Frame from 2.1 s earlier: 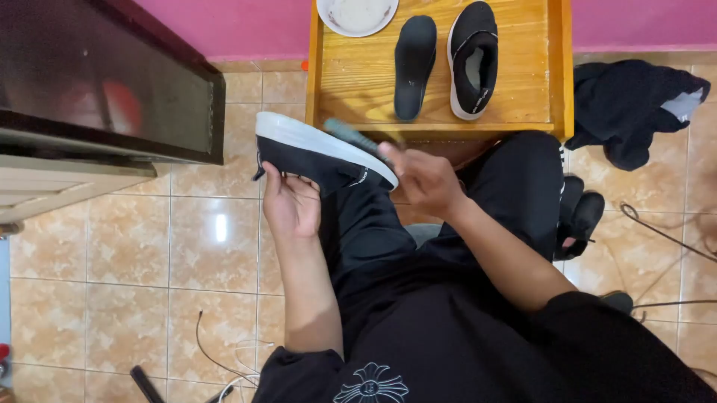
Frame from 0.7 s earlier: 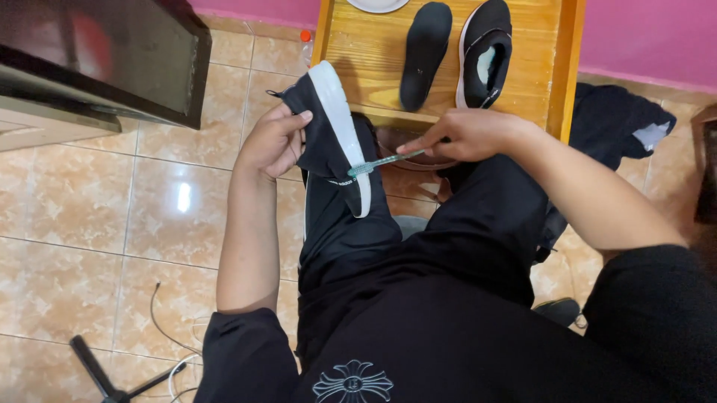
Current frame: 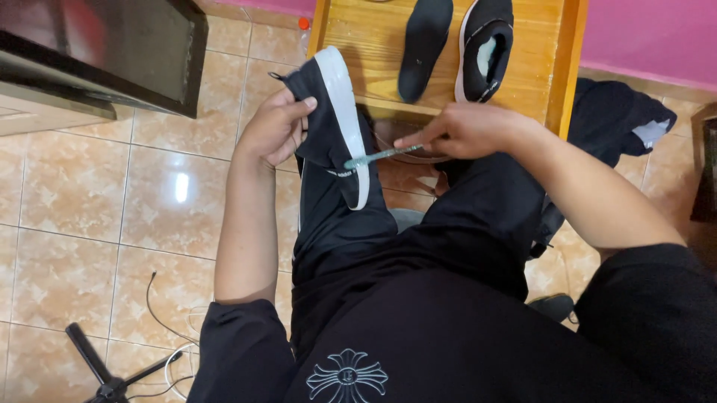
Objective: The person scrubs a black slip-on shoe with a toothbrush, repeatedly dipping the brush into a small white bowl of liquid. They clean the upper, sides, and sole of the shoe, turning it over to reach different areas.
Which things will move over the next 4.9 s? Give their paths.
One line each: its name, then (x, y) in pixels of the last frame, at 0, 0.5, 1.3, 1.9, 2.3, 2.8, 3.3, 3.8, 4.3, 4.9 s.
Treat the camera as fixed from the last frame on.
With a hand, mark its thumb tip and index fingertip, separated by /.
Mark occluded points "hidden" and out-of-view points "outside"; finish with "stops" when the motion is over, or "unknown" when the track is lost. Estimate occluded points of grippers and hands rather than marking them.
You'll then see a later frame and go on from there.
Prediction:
black slip-on shoe with white sole: (332, 125) (333, 127) (340, 127) (337, 125) (317, 142) (323, 115) (321, 119) (337, 123) (332, 125) (324, 126)
teal toothbrush: (387, 153) (385, 119) (395, 78) (401, 138) (443, 126) (400, 135) (393, 136) (377, 132) (464, 68) (458, 75)
left hand: (317, 103)/(322, 79) (316, 105)/(321, 80) (326, 106)/(336, 88) (318, 103)/(323, 82) (334, 165)/(321, 151) (312, 143)/(324, 165) (332, 168)/(352, 167) (338, 166)/(369, 159) (323, 164)/(353, 154) (314, 161)/(343, 156)
right hand: (429, 149)/(405, 153) (427, 124)/(420, 122) (456, 80)/(414, 76) (437, 139)/(416, 137) (458, 159)/(455, 136) (414, 180)/(411, 157) (404, 171)/(387, 169) (400, 181)/(386, 172) (459, 132)/(470, 96) (455, 148)/(461, 114)

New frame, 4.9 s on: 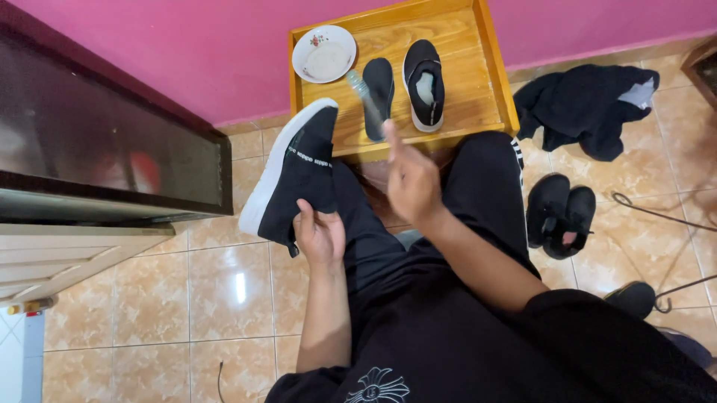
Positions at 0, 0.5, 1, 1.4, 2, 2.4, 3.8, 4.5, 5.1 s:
black slip-on shoe with white sole: (294, 171) (301, 172) (335, 177) (345, 188) (332, 193) (325, 197) (315, 185) (308, 189) (323, 182)
teal toothbrush: (371, 105) (391, 109) (392, 125) (387, 148) (362, 182) (376, 203) (361, 188) (353, 182) (354, 170)
left hand: (295, 199)/(313, 188) (302, 193)/(317, 191) (314, 196)/(321, 209) (319, 194)/(321, 216) (363, 212)/(321, 166) (354, 225)/(329, 170) (353, 183)/(280, 173) (345, 173)/(273, 180) (325, 188)/(267, 204)
right hand: (395, 156)/(384, 129) (410, 153)/(401, 117) (390, 169)/(389, 137) (379, 184)/(386, 171) (391, 194)/(375, 191) (404, 200)/(389, 191) (385, 207)/(374, 197) (374, 209)/(367, 200) (377, 190)/(373, 185)

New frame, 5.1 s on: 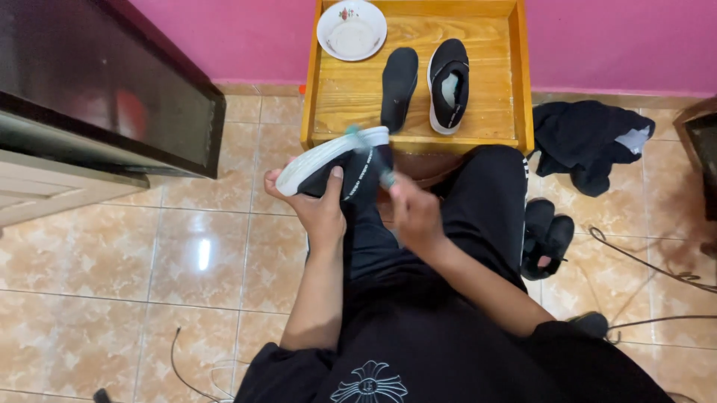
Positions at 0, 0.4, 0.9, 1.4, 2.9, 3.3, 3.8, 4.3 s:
black slip-on shoe with white sole: (338, 163) (343, 154) (336, 157) (333, 158) (323, 164) (322, 164) (333, 168) (311, 174)
teal toothbrush: (373, 158) (343, 183) (349, 191) (358, 174) (376, 162) (356, 182) (346, 163) (420, 134)
left hand: (338, 170)/(275, 174) (338, 166)/(282, 176) (333, 169)/(280, 185) (337, 166)/(278, 182) (333, 170)/(289, 179) (327, 172)/(293, 182) (313, 163)/(268, 156) (266, 174)/(221, 170)
right hand: (393, 183)/(389, 177) (363, 208)/(360, 189) (372, 217)/(372, 205) (381, 203)/(379, 195) (394, 190)/(391, 174) (378, 206)/(376, 191) (373, 190)/(371, 175) (440, 170)/(434, 162)

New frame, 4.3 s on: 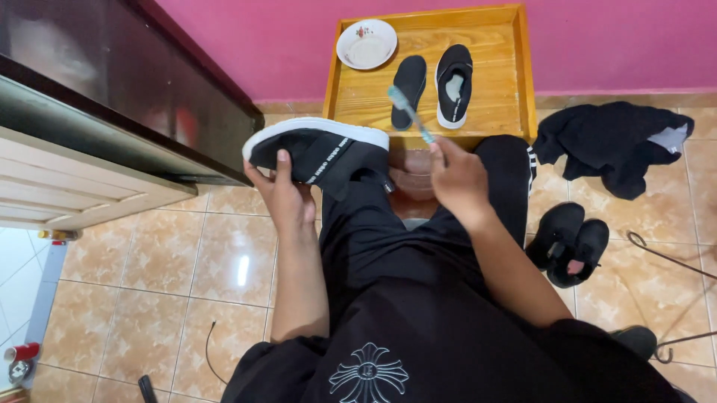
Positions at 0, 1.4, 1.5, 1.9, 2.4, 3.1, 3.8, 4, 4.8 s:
black slip-on shoe with white sole: (319, 153) (333, 165) (324, 159) (317, 157) (330, 153) (385, 160) (430, 134) (436, 124) (395, 126)
teal toothbrush: (414, 118) (475, 136) (464, 134) (421, 164) (391, 172) (465, 106) (506, 102) (517, 86) (467, 134)
left hand: (280, 150)/(246, 149) (290, 164)/(304, 139) (275, 163)/(297, 136) (248, 155)/(300, 125) (265, 146)/(318, 125) (335, 130)/(385, 138) (389, 141)/(424, 162) (398, 147)/(389, 139) (403, 147)/(395, 144)
right hand: (433, 147)/(429, 143) (414, 218)/(447, 175) (417, 209)/(445, 178) (435, 196)/(429, 198) (412, 188)/(418, 188) (428, 154)/(448, 143) (454, 131)/(477, 129) (460, 120)/(486, 118) (417, 141)/(437, 147)

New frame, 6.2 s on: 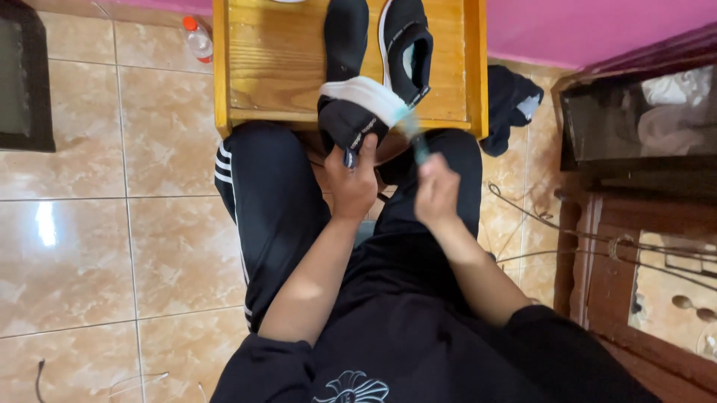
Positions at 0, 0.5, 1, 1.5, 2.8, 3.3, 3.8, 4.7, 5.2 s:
black slip-on shoe with white sole: (358, 115) (367, 119) (379, 123) (386, 128) (340, 157) (345, 163) (351, 180) (338, 155) (328, 152)
teal toothbrush: (414, 137) (463, 123) (456, 140) (467, 139) (385, 196) (376, 211) (392, 193) (394, 187) (391, 210)
left hand: (366, 136)/(361, 120) (377, 143)/(373, 128) (392, 152)/(392, 155) (401, 155)/(398, 165) (328, 180)/(312, 170) (337, 181)/(326, 184) (335, 201)/(327, 199) (349, 171)/(338, 174) (329, 143)/(332, 152)
right hand: (431, 167)/(424, 177) (466, 157)/(454, 169) (478, 173)/(469, 180) (488, 170)/(482, 168) (419, 217)/(408, 206) (407, 233)/(400, 218) (418, 215)/(411, 207) (422, 214)/(420, 201) (424, 227)/(421, 212)

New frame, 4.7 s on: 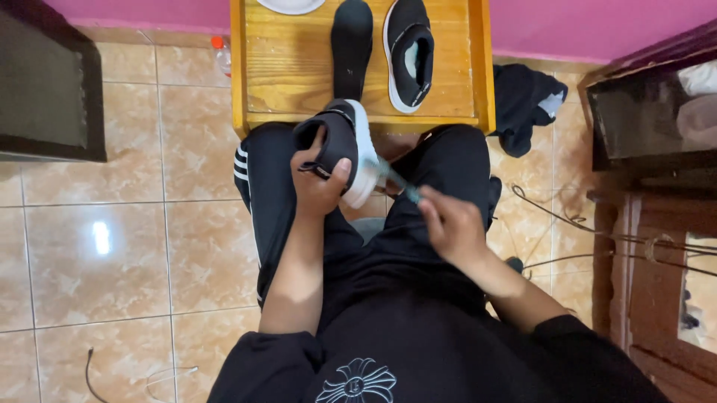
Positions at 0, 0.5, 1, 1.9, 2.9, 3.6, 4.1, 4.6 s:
black slip-on shoe with white sole: (339, 149) (329, 146) (322, 105) (349, 114) (348, 127) (339, 123) (315, 108) (337, 124)
teal toothbrush: (395, 179) (389, 199) (410, 168) (367, 139) (396, 129) (437, 127) (446, 113) (466, 109)
left hand: (349, 162)/(341, 167) (329, 137)/(333, 145) (297, 115)/(308, 114) (298, 138)/(316, 121) (272, 155)/(296, 114) (252, 160)/(277, 121) (229, 141)/(248, 115) (249, 140)/(279, 114)
right hand: (423, 205)/(420, 192) (421, 214)/(419, 200) (434, 198)/(436, 183) (390, 175)/(388, 161) (411, 166)/(413, 152) (443, 160)/(443, 149) (450, 153)/(442, 139) (466, 148)/(453, 147)

